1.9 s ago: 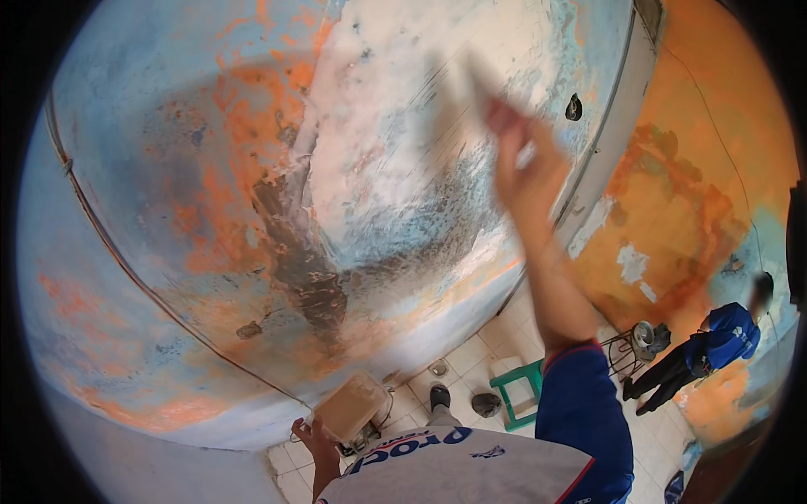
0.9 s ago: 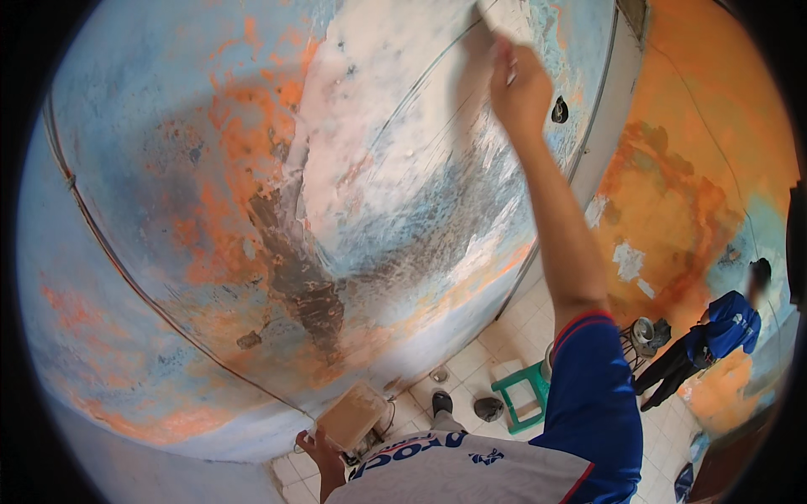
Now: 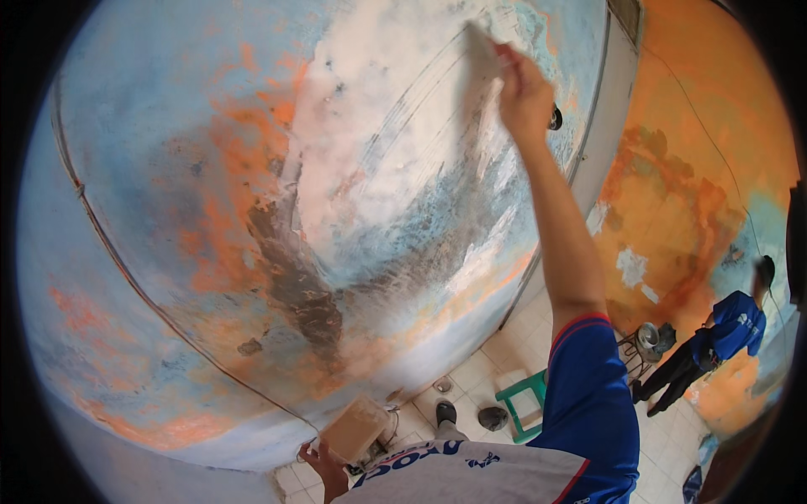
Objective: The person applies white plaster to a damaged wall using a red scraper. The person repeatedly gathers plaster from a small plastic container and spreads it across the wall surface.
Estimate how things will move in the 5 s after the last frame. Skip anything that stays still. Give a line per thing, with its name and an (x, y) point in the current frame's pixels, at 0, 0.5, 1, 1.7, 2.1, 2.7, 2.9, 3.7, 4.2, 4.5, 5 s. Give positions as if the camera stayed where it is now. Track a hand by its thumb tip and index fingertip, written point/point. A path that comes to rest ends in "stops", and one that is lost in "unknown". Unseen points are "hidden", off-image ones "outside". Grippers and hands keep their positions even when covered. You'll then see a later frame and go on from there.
red plaster scraper: (489, 48) (527, 50) (502, 18) (527, 38) (349, 282) (334, 239) (487, 65) (488, 41) (416, 212) (460, 86) (442, 197)
small plastic plaster container: (354, 428) (369, 425) (377, 432) (368, 437) (365, 432) (355, 433) (349, 438) (354, 437) (358, 439) (360, 443) (366, 446)
left hand: (326, 444)/(310, 440) (336, 438)/(322, 438) (365, 453)/(340, 449) (337, 452)/(323, 456) (335, 448)/(317, 444) (323, 448)/(309, 447) (318, 452)/(305, 453) (338, 456)/(313, 447) (328, 454)/(314, 456) (339, 462)/(317, 458) (337, 461)/(323, 463)
right hand: (507, 67)/(500, 51) (551, 38)/(538, 33) (514, 48)/(511, 24) (529, 58)/(527, 36) (380, 294)/(362, 285) (370, 245)/(355, 231) (498, 83)/(491, 65) (494, 55)/(494, 43) (439, 230)/(424, 219) (464, 107)/(467, 98) (454, 212)/(447, 199)

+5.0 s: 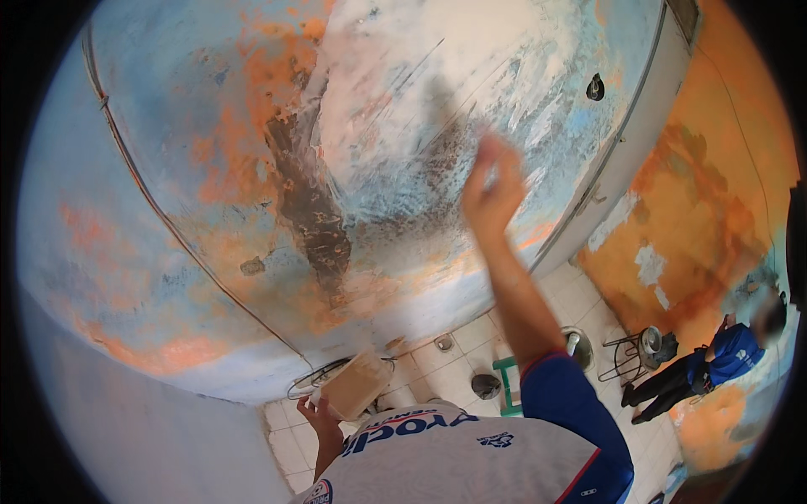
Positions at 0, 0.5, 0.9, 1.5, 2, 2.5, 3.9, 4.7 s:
red plaster scraper: (477, 132) (332, 293) (542, 33) (519, 66) (358, 285) (480, 31) (423, 91) (368, 156)
small plastic plaster container: (356, 386) (358, 392) (361, 412) (382, 411) (383, 398) (378, 387) (330, 382) (330, 373)
left hand: (323, 396)/(309, 397) (328, 414)/(314, 417) (337, 438)/(325, 443) (361, 440)/(348, 448) (363, 428)/(348, 436) (349, 409)/(332, 414) (295, 391)/(285, 391) (306, 387)/(287, 376)
right hand: (487, 150)/(482, 135) (344, 297)/(326, 284) (541, 50)/(541, 37) (522, 85)/(518, 69) (373, 291)/(365, 285) (477, 65)/(469, 39) (418, 137)/(420, 111) (372, 190)/(368, 176)

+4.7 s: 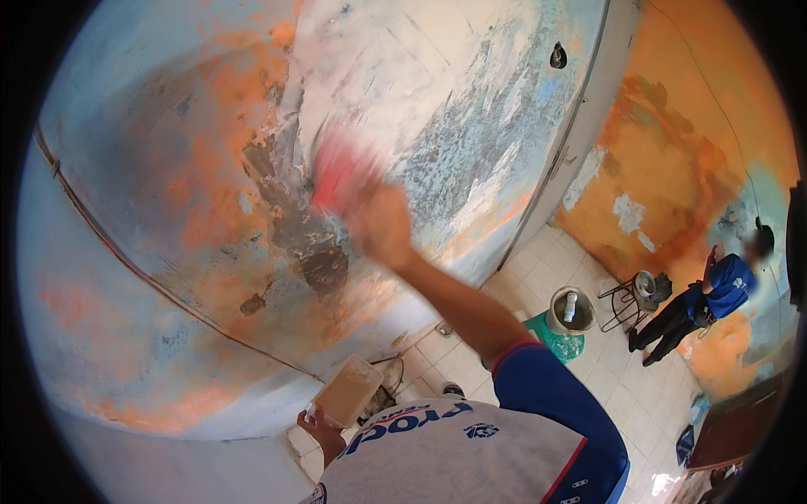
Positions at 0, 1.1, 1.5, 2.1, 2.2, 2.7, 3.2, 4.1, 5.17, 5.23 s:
red plaster scraper: (343, 170) (315, 328) outside (378, 229) (427, 169) (461, 242) (486, 308) (446, 302) (555, 54) (557, 32)
small plastic plaster container: (348, 392) (353, 390) (367, 384) (395, 379) (401, 378) (416, 336) (438, 296) (446, 300) (396, 340) (394, 339)
left hand: (330, 412)/(308, 406) (322, 405)/(309, 408) (357, 409)/(323, 400) (376, 406)/(360, 414) (378, 401)/(364, 410) (398, 364)/(375, 372) (417, 331)/(380, 336) (431, 325)/(378, 328) (371, 358)/(344, 359) (365, 362)/(340, 364)
right hand: (354, 204)/(348, 191) (342, 324)/(328, 316) (547, 16)/(549, 8) (399, 229)/(390, 217) (450, 177)/(442, 159) (491, 244)/(486, 230) (506, 311)/(497, 311) (458, 296)/(441, 305) (558, 88)/(560, 61) (559, 54)/(567, 24)

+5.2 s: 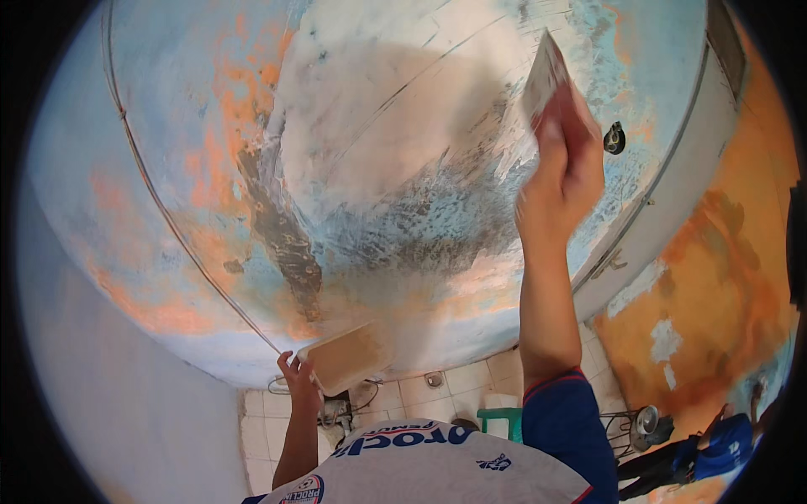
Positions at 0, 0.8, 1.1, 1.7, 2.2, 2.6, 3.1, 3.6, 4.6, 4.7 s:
red plaster scraper: (552, 91) (426, 72) (518, 10) (466, 42) (534, 18) (312, 224) (386, 119) (484, 24) (294, 286) (291, 297)
small plastic plaster container: (345, 357) (304, 373) (304, 372) (305, 379) (303, 385) stops
left hand: (308, 360)/(291, 350) (263, 371)/(254, 367) (265, 369)/(256, 365) (270, 377)/(259, 370) (267, 381)/(257, 376) (268, 385)/(258, 378) stops
right hand: (553, 120)/(567, 81) (444, 98)/(433, 52) (510, 43)/(507, 15) (458, 83)/(459, 63) (522, 37)/(521, 21) (342, 222)/(325, 202) (397, 160)/(389, 144) (493, 54)/(495, 36) (315, 299)/(304, 278) (307, 315)/(294, 296)

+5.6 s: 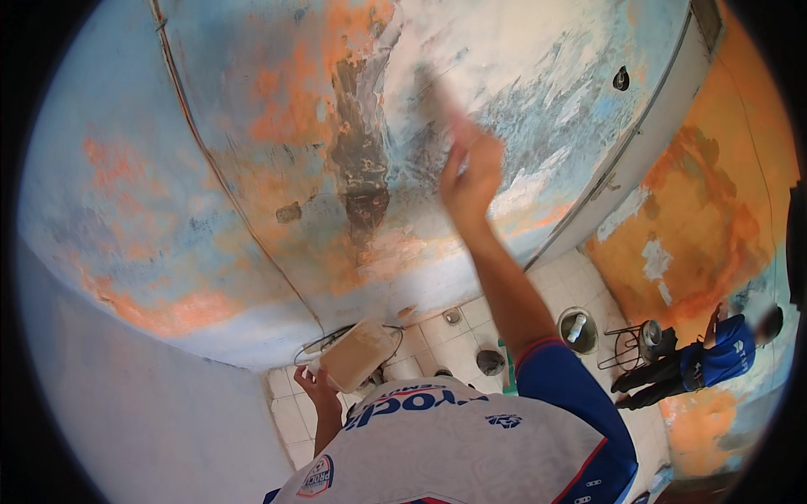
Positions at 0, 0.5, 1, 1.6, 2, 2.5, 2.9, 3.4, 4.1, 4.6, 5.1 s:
red plaster scraper: (451, 111) (377, 210) (444, 231) (433, 289) (467, 287) (508, 305) (508, 290) (508, 305) (520, 251) (522, 176) (458, 76)
small plastic plaster container: (357, 354) (359, 353) (370, 317) (424, 285) (468, 287) (496, 302) (503, 295) (499, 301) (454, 317) (396, 328) (358, 331)
left hand: (322, 366)/(306, 366) (323, 363)/(307, 362) (330, 329)/(309, 321) (396, 295)/(354, 271) (441, 302)/(397, 276) (477, 309)/(431, 291) (485, 302)/(441, 283) (482, 308)/(435, 290) (423, 327)/(392, 321) (364, 335)/(341, 334) (325, 333)/(302, 332)
right hand: (460, 144)/(454, 118) (396, 232)/(382, 212) (464, 240)/(460, 221) (460, 287)/(448, 284) (482, 292)/(465, 287) (521, 299)/(509, 301) (521, 290)/(507, 286) (518, 300)/(502, 299) (540, 252)/(524, 239) (524, 182)/(535, 179) (436, 102)/(445, 95)

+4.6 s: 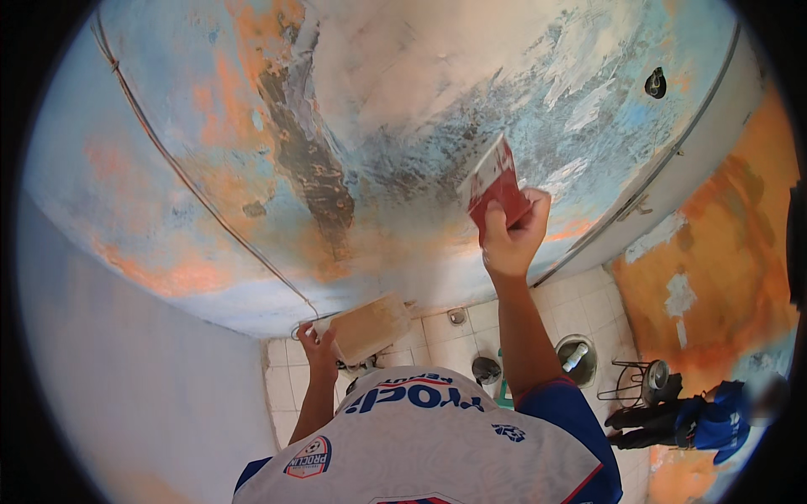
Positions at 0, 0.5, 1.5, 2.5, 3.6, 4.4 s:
red plaster scraper: (494, 192) (411, 69) (430, 51) (339, 188) (315, 213) (311, 208)
small plastic plaster container: (366, 328) (330, 323) (317, 324) (329, 325) stops
left hand: (331, 329)/(312, 324) (296, 321)/(280, 314) (284, 325)/(270, 320) (295, 323)/(279, 317) stops
right hand: (497, 200)/(511, 198) (389, 101)/(392, 93) (398, 91)/(407, 86) (355, 211)/(351, 206) (319, 236)/(316, 231) (317, 228)/(314, 230)

